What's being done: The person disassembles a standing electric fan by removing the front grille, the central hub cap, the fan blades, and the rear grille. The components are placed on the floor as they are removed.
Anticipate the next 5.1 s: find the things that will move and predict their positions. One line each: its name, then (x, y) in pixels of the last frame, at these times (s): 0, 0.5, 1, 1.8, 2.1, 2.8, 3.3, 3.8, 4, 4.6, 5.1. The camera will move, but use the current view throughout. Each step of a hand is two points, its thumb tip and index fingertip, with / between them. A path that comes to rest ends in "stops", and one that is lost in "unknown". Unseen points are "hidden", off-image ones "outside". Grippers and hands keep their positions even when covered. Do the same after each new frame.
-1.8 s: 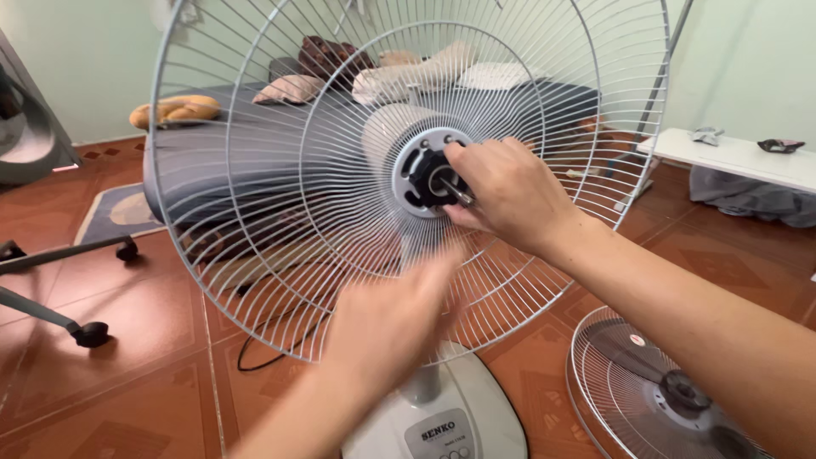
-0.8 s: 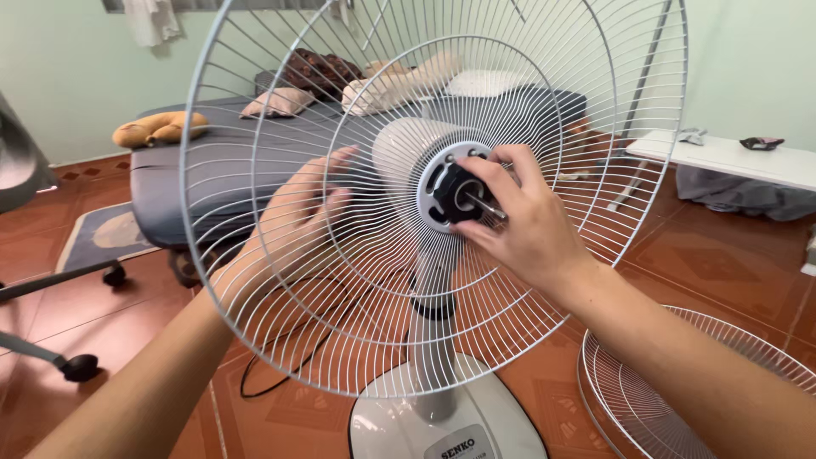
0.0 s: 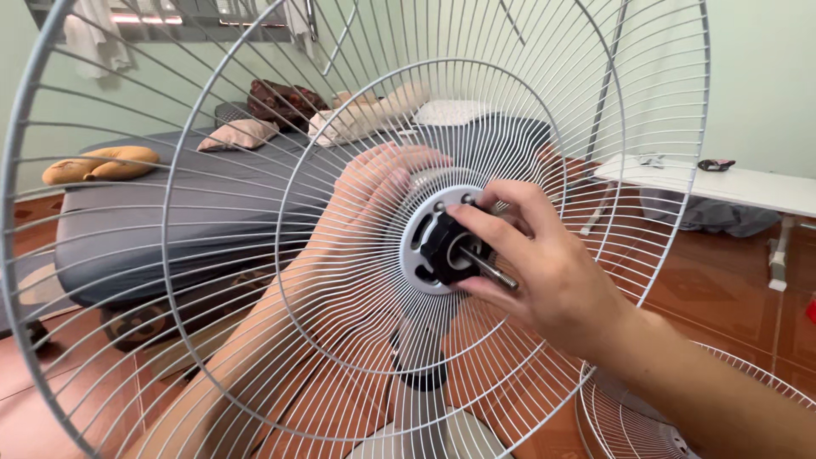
black plastic lock nut: (456, 247) (459, 226) (453, 228) (467, 228) (456, 224) (465, 236) (461, 235) (474, 237) (469, 234) (457, 234) (459, 232)
rear wire fan grille: (446, 238) (446, 217) (442, 216) (457, 226) stops
grey fan stand with motor: (423, 334) (422, 316) (421, 312) (425, 336) stops
left hand: (411, 169)/(443, 161) (421, 166)/(443, 157) (423, 168)/(437, 156) outside (276, 357)/(294, 322) (419, 271)/(461, 195) (412, 263)/(461, 188) (432, 248)/(457, 183) (424, 257)/(442, 191) (414, 260)/(421, 208) (382, 271)/(423, 181)
right hand: (458, 288)/(454, 211) (472, 261)/(457, 192) (494, 223)/(432, 214) (519, 265)/(498, 190) (452, 289)/(483, 199) (427, 270)/(488, 207) (428, 268)/(475, 205) (436, 278)/(472, 195) (446, 282)/(469, 199) (486, 257)/(446, 197) (461, 278)/(493, 221)

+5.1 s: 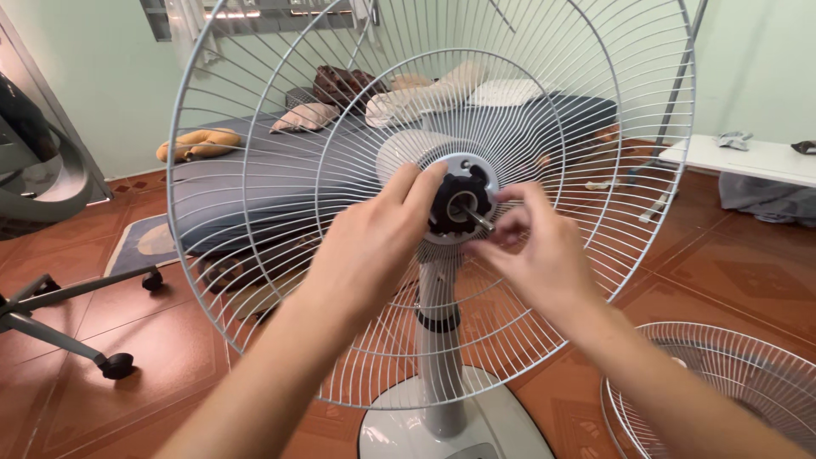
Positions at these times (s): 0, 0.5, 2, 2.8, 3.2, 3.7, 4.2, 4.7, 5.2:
left hand: (404, 231)/(433, 166) (426, 215)/(442, 184) (420, 213)/(468, 154) (418, 224)/(436, 181) (425, 233)/(424, 204) (399, 214)/(424, 187) (449, 203)/(473, 177) (418, 215)/(455, 160) (431, 229)/(433, 184)
right hand: (469, 244)/(496, 199) (441, 228)/(485, 191) (452, 247)/(493, 200) (466, 227)/(469, 166) (482, 200)/(479, 175) (490, 229)/(505, 188) (427, 227)/(423, 252) (461, 231)/(454, 238) (479, 218)/(472, 206)

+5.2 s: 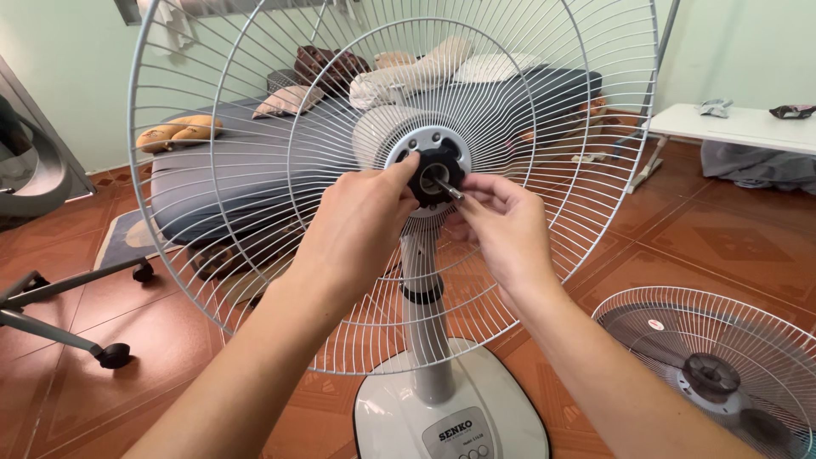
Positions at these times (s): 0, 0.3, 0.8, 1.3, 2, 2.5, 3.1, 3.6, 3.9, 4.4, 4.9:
left hand: (411, 205)/(411, 158) (406, 208)/(401, 187) (419, 225)/(419, 209) (399, 203)/(396, 197) (398, 180)/(419, 155) (401, 200)/(410, 165) (426, 243)/(429, 209) (392, 197)/(404, 172) (412, 193)/(444, 133) (401, 171)/(438, 140) (389, 204)/(404, 150)
right hand: (461, 194)/(454, 181) (471, 197)/(454, 155) (488, 173)/(492, 134) (483, 191)/(473, 175) (441, 217)/(422, 210) (466, 201)/(451, 190) (483, 171)/(471, 151) (482, 184)/(468, 174) (428, 223)/(407, 218) (438, 216)/(414, 200) (463, 207)/(450, 188)

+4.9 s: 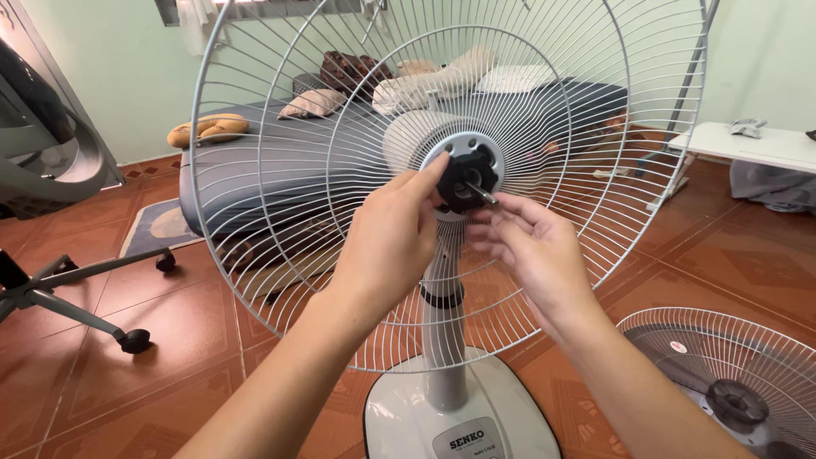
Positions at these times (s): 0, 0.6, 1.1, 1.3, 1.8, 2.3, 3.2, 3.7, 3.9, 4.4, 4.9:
black plastic lock nut: (467, 180) (468, 186) (475, 189) (489, 194) (578, 247) (811, 351) outside outside outside outside outside
left hand: (425, 209)/(443, 156) (427, 214)/(436, 179) (469, 225)/(450, 187) (477, 229)/(459, 181) (553, 271)/(529, 209) (780, 376)/(742, 318) outside outside outside/(810, 441) (761, 437)/(748, 399) (661, 403)/(651, 351)
right hand: (497, 216)/(484, 196) (504, 196)/(505, 151) (495, 200)/(503, 154) (511, 213)/(517, 163) (581, 271)/(590, 208) (763, 386)/(807, 305) outside outside outside (792, 438)/(794, 413) (691, 382)/(687, 348)

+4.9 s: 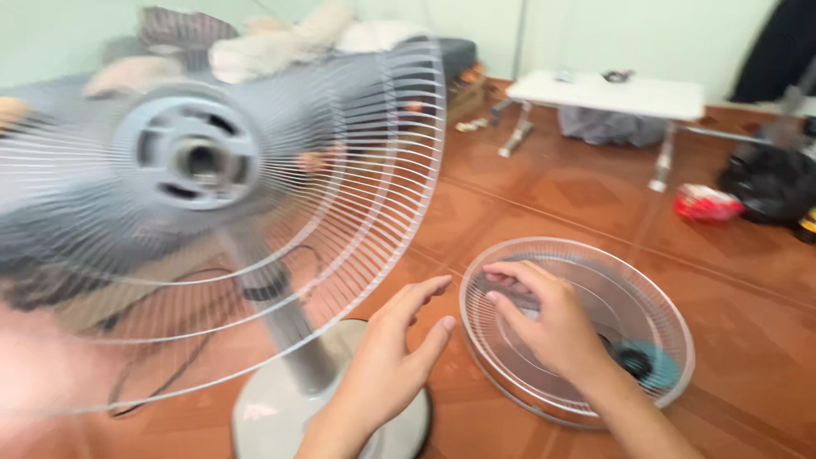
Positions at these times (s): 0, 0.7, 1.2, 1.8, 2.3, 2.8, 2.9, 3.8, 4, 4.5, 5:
rear wire fan grille: (191, 153) (191, 153) (191, 153) (191, 153) (191, 153) (201, 141) (202, 140) (218, 151) (229, 154) (235, 188) (312, 192)
left hand: (451, 323)/(447, 280) (230, 237)/(201, 174) (225, 211)/(192, 148) (31, 297)/outside outside outside outside outside outside outside outside/(13, 236)
right hand: (492, 298)/(490, 271) (276, 215)/(280, 144) (286, 205)/(277, 139) (392, 183)/(426, 118) (442, 136)/(467, 122) (451, 113)/(439, 115) (454, 114)/(442, 114) (460, 124)/(447, 122) (475, 126)/(460, 125) (483, 147)/(465, 143) (561, 169)/(535, 147)

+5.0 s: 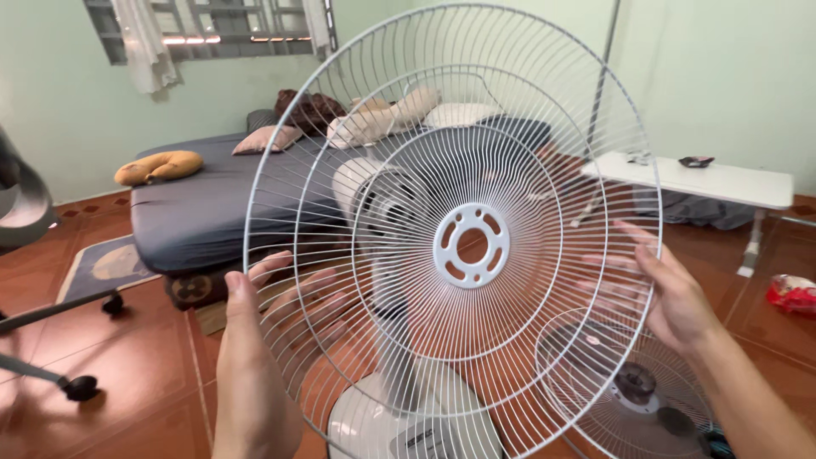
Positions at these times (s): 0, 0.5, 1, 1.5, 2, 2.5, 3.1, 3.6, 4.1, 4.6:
rear wire fan grille: (471, 245) (637, 242) (706, 281) (687, 331) (654, 364) (636, 371) (638, 366) (655, 370) stops
grey fan stand with motor: (388, 283) (388, 283) (388, 283) (388, 283) (388, 283) (388, 283) (388, 283) (388, 283) (388, 283) (405, 277)
left hand: (231, 267)/(290, 254) (447, 216)/(457, 202) (568, 250)/(560, 221) (569, 330)/(542, 292) (557, 375)/(550, 351) (547, 375)/(544, 357) (554, 373)/(528, 345) (573, 359)/(561, 332) (468, 317)/(461, 292) (421, 293)/(384, 254)
right hand: (641, 244)/(615, 225) outside/(771, 267) outside outside (810, 417)/(787, 415) (776, 414)/(769, 419) (748, 410)/(779, 398) (695, 394)/(695, 373) (559, 335)/(554, 302) (426, 261)/(455, 188)

